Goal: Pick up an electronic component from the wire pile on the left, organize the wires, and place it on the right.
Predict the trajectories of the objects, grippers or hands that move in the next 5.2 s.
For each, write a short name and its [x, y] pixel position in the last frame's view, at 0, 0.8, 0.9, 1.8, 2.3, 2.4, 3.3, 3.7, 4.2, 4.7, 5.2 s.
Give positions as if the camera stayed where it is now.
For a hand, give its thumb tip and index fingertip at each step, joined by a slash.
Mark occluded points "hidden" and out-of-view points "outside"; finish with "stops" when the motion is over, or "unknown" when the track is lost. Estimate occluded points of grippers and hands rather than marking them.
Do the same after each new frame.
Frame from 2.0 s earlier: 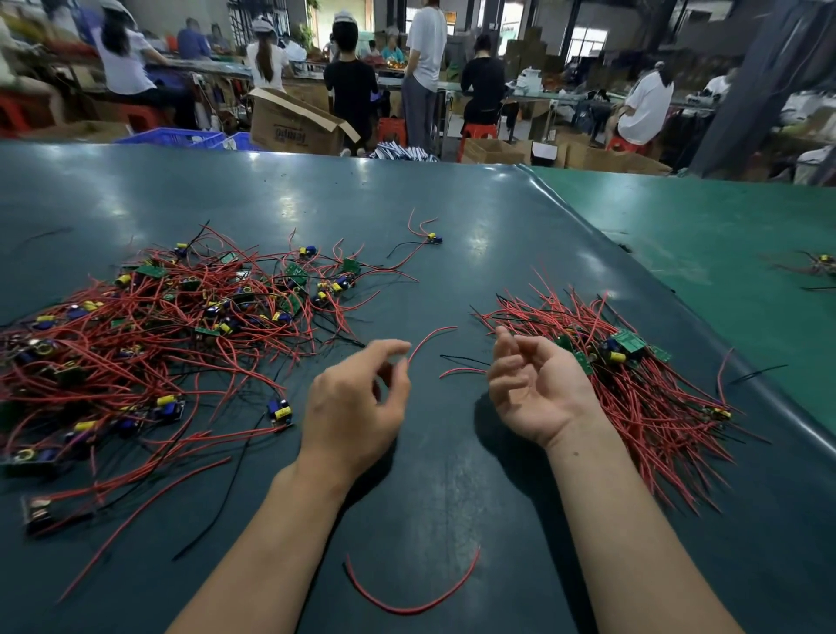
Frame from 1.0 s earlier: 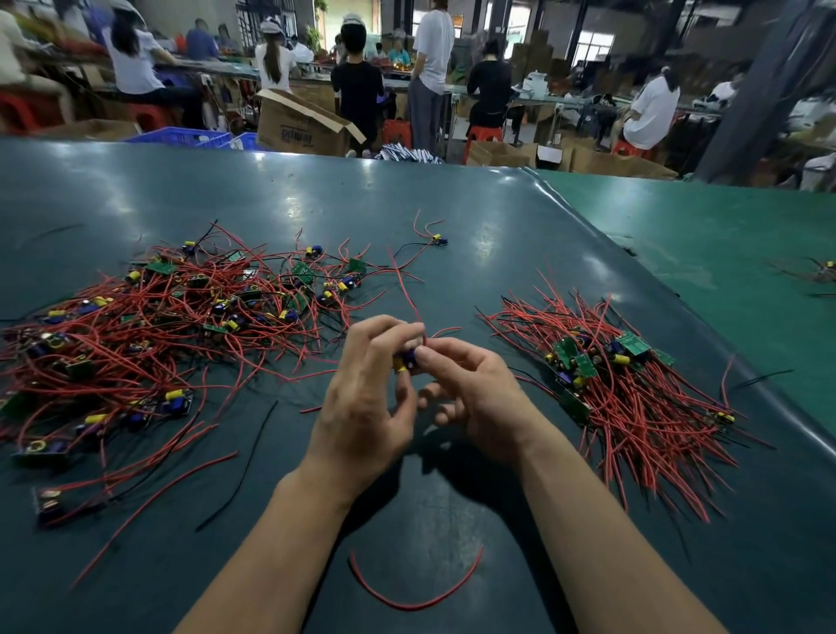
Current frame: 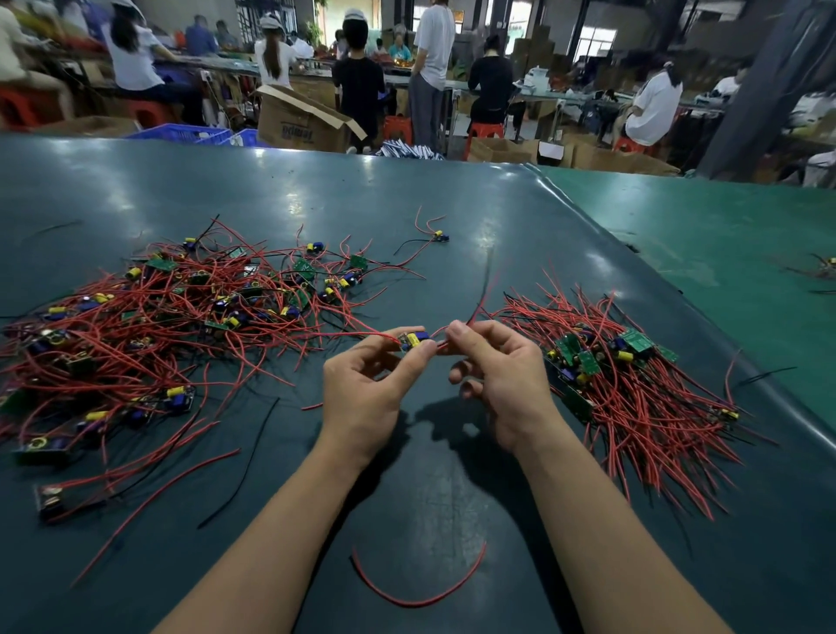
small circuit board with red and black wires: [414, 340] [397, 338] [396, 337] [451, 336] [424, 349] [427, 349] [440, 366] [427, 354] [418, 343] [462, 328] [609, 332]
left hand: [433, 348]/[426, 334] [414, 334]/[394, 326] [418, 338]/[401, 315] [449, 368]/[427, 336] [436, 359]/[428, 339] [437, 359]/[429, 342] [453, 371]/[440, 352] [438, 361]/[430, 341] [425, 351]/[416, 322] [391, 339]/[387, 341] [363, 335]/[358, 352]
right hand: [450, 328]/[454, 338] [450, 330]/[453, 316] [424, 355]/[418, 320] [462, 323]/[466, 329] [455, 324]/[454, 327] [481, 312]/[480, 318] [563, 310]/[549, 328] [442, 331]/[432, 342] [449, 333]/[436, 342] [468, 325]/[464, 339] [574, 316]/[564, 317]

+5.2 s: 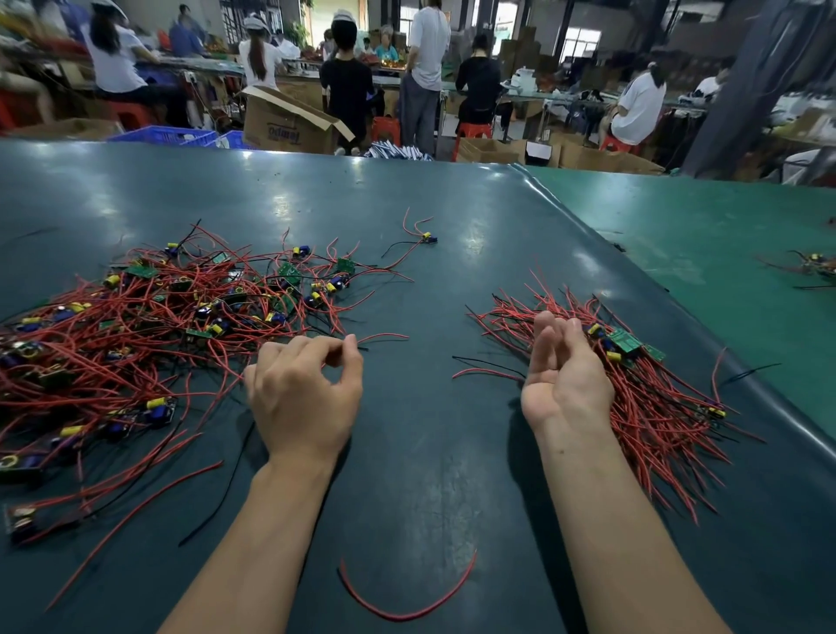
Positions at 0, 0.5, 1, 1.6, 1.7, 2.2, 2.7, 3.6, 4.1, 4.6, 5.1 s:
small circuit board with red and black wires: hidden hidden hidden hidden hidden hidden [211, 260] [437, 337] [408, 340] [407, 341] [394, 338]
left hand: [349, 340]/[344, 358] [343, 354]/[338, 362] [351, 369]/[349, 373] [243, 340]/[216, 328] [249, 337]/[219, 322] [252, 325]/[241, 301] [227, 258]/[216, 235] [412, 361]/[406, 347] [393, 344]/[385, 343] [412, 352]/[410, 337] [407, 343]/[405, 339]
right hand: [561, 317]/[551, 318] [433, 352]/[426, 361] [436, 355]/[429, 368] [429, 358]/[424, 376] [427, 360]/[424, 378] [427, 361]/[422, 376] [424, 360]/[421, 379] [455, 328]/[443, 325] [429, 338]/[421, 331] [428, 339]/[421, 331] [457, 317]/[434, 330]

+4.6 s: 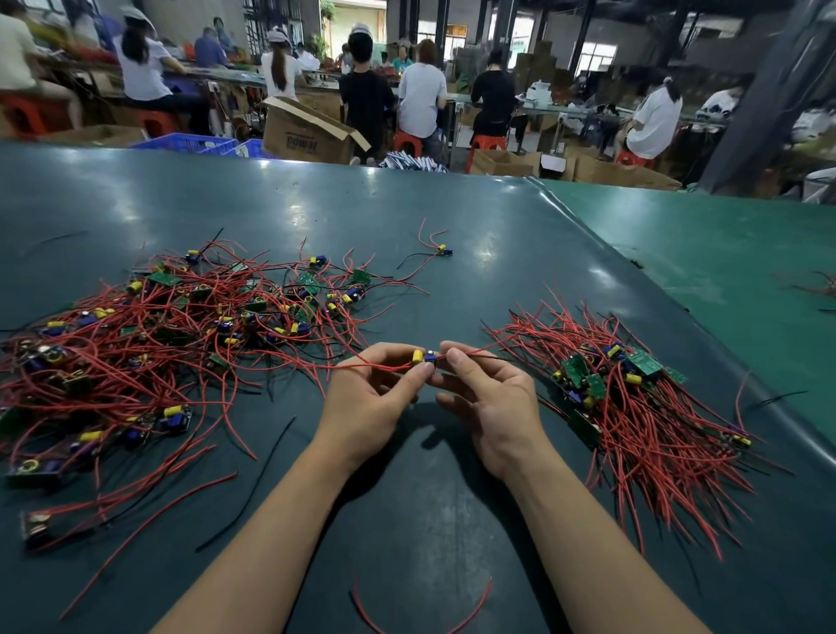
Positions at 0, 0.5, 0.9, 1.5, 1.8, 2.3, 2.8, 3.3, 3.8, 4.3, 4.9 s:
small circuit board with red and black wires: [425, 357] [412, 354] [413, 355] [408, 355] [409, 357] [376, 363] [406, 361] [433, 376] [414, 388] [414, 401] [413, 416]
left hand: [429, 368]/[428, 353] [425, 359]/[423, 355] [422, 361]/[424, 358] [419, 363]/[418, 353] [420, 363]/[419, 358] [400, 345]/[370, 374] [431, 366]/[403, 354] [442, 385]/[418, 360] [441, 386]/[430, 390] [433, 382]/[420, 409] [443, 395]/[431, 419]
right hand: [445, 355]/[439, 347] [475, 334]/[452, 347] [515, 328]/[491, 339] [445, 353]/[434, 359] [485, 338]/[474, 342] [480, 338]/[473, 333] [436, 359]/[418, 353] [479, 334]/[462, 344] [487, 334]/[477, 339] [448, 354]/[430, 356] [514, 335]/[515, 351]

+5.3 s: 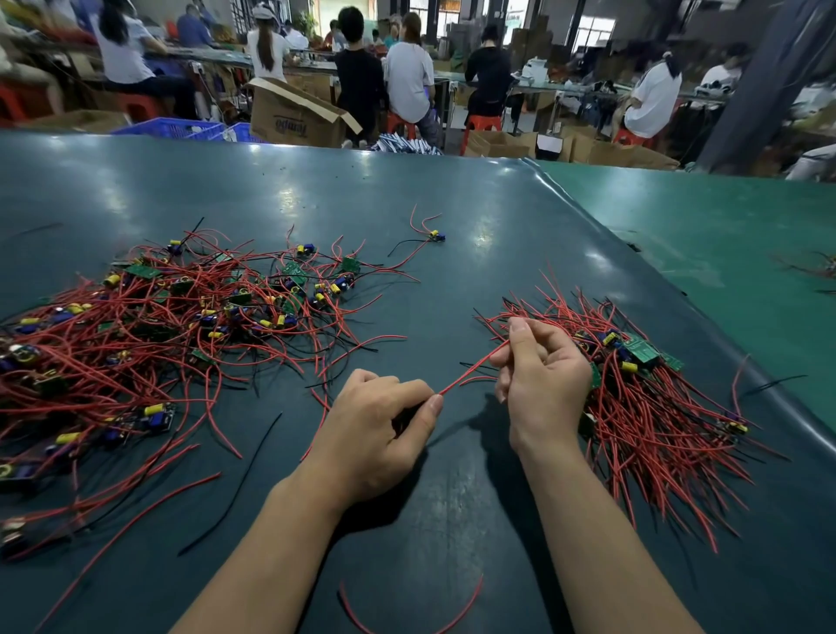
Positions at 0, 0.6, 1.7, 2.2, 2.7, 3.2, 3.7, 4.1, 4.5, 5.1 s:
small circuit board with red and black wires: [406, 416] hidden [607, 374] stops
left hand: [435, 396]/[419, 424] [411, 364]/[419, 351] [328, 339]/[327, 332] [316, 353]/[292, 333] [295, 357]/[299, 342] [280, 343]/[275, 342] [264, 308]/[244, 317] [254, 314]/[231, 313] [241, 322]/[231, 309] [266, 343]/[251, 332]
right hand: [516, 320]/[511, 328] [417, 368]/[405, 388] [548, 316]/[526, 351] [485, 329]/[474, 376] [487, 331]/[475, 374] [468, 345]/[465, 390] [458, 351]/[471, 398] stops

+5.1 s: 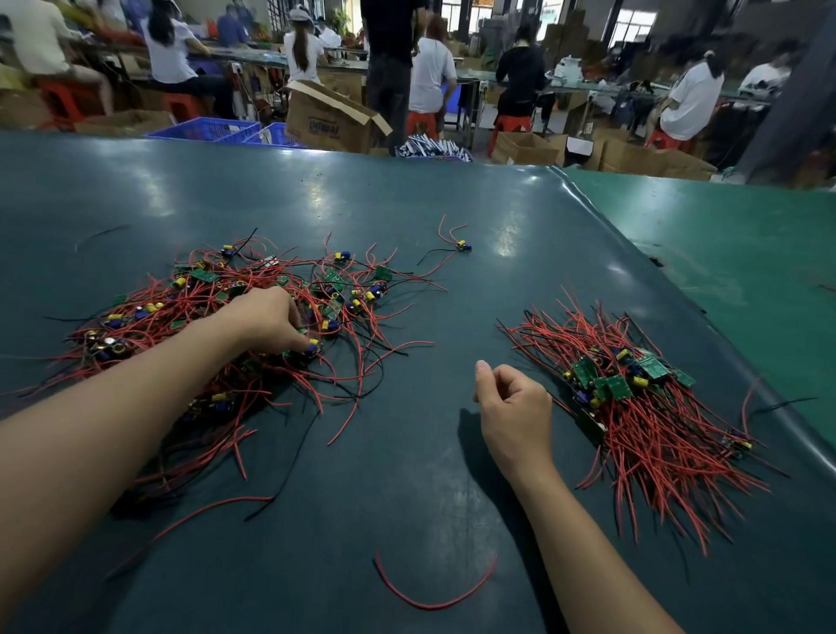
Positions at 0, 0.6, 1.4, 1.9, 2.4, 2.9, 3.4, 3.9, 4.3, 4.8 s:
small circuit board with red and black wires: hidden [338, 242] [447, 379] [452, 384] [448, 389] [444, 392] [445, 380] [439, 384] [399, 366] [437, 375]
left hand: [309, 344]/[295, 333] [366, 242]/[336, 225] [434, 368]/[438, 377] [449, 381]/[447, 381] [449, 381]/[445, 379] [449, 394]/[448, 385] [452, 390]/[449, 374] [442, 397]/[444, 379] [407, 372]/[403, 354] [434, 378]/[430, 335]
right hand: [480, 363]/[491, 406] [469, 365]/[474, 403] [466, 369]/[458, 369] [491, 358]/[477, 369] [505, 355]/[517, 369] [527, 354]/[557, 354] [467, 370]/[462, 390] [538, 356]/[516, 369] [558, 356]/[541, 365] [442, 396]/[442, 366]

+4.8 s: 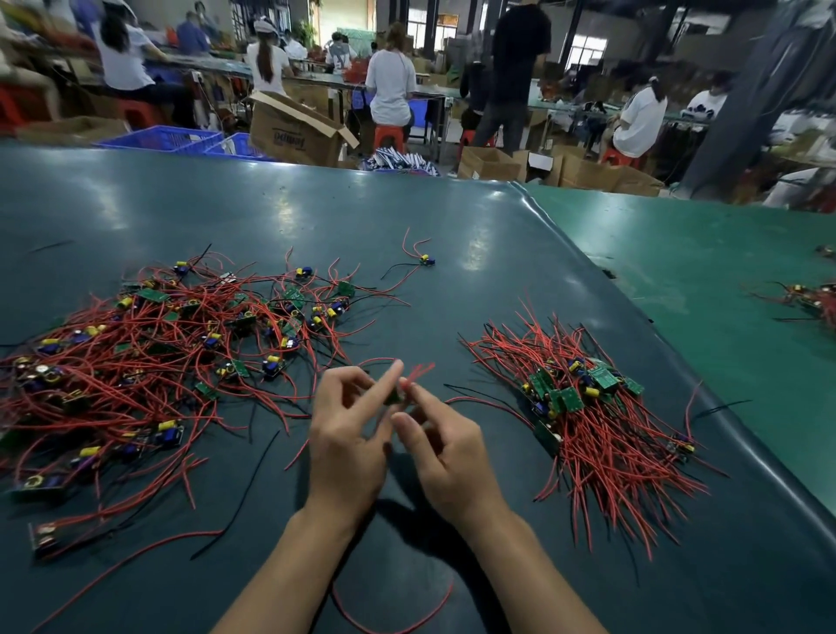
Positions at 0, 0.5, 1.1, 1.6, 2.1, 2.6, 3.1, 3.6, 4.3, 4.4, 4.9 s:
small circuit board with red and black wires: [396, 393] [423, 410] [406, 410] [360, 382] [368, 376] [411, 378] [430, 397] [393, 388] [395, 411] [397, 417] [416, 425]
left hand: [393, 396]/[388, 354] [415, 419]/[419, 392] [397, 423]/[401, 396] [360, 390]/[352, 363] [379, 385]/[362, 365] [400, 377]/[408, 381] [425, 404]/[425, 413] [382, 391]/[391, 400] [410, 399]/[398, 391] [411, 407]/[410, 382] [438, 429]/[433, 392]
right hand: [400, 415]/[401, 383] [440, 399]/[438, 400] [501, 380]/[485, 401] [506, 376]/[479, 387] [462, 396]/[432, 402] [425, 413]/[417, 397] [442, 400]/[431, 403] [503, 379]/[487, 384] [419, 414]/[412, 389] [418, 414]/[412, 390] [442, 402]/[433, 403]

